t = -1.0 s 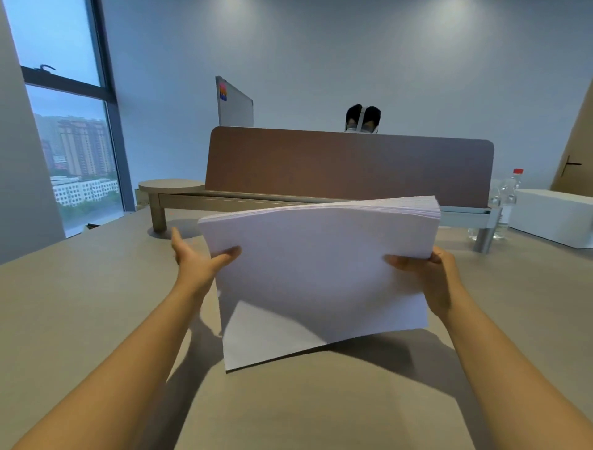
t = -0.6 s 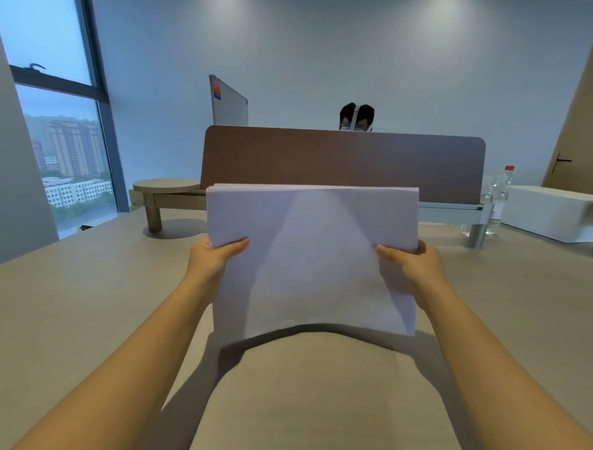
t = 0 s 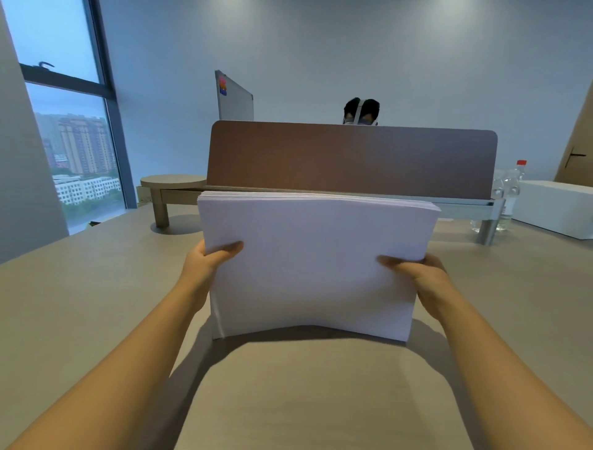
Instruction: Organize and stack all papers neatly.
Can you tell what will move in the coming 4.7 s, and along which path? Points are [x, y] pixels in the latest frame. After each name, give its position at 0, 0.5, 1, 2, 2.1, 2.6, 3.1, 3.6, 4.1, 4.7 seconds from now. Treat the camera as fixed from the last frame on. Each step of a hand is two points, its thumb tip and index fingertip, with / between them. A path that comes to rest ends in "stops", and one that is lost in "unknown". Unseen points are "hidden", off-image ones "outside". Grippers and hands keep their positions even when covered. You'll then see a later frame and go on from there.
stack of white paper: [315, 264] [318, 242] [316, 272] [312, 262] [312, 242] [314, 273] [281, 266] [300, 244] [327, 230] [325, 239]
left hand: [246, 238]/[235, 228] [241, 213]/[234, 204] [240, 239]/[231, 227] [239, 226]/[228, 214] [233, 210]/[223, 198] [240, 257]/[235, 245] [243, 224]/[240, 206] [247, 209]/[194, 162] [272, 207]/[268, 197] [270, 228]/[268, 212]
right hand: [377, 257]/[382, 249] [387, 228]/[396, 223] [378, 255]/[388, 245] [375, 241]/[386, 238] [379, 226]/[390, 222] [379, 257]/[387, 251] [328, 241]/[362, 195] [336, 212]/[344, 212] [367, 216]/[380, 209] [361, 244]/[369, 233]

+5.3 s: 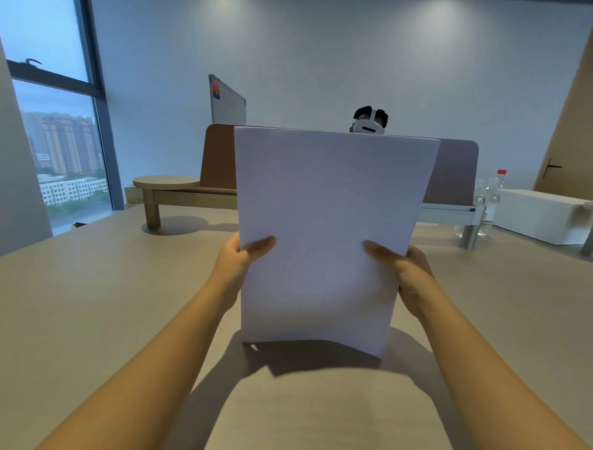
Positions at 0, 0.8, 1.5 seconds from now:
right hand: [361, 240]/[367, 237] [365, 237]/[373, 235] [359, 230]/[364, 223]

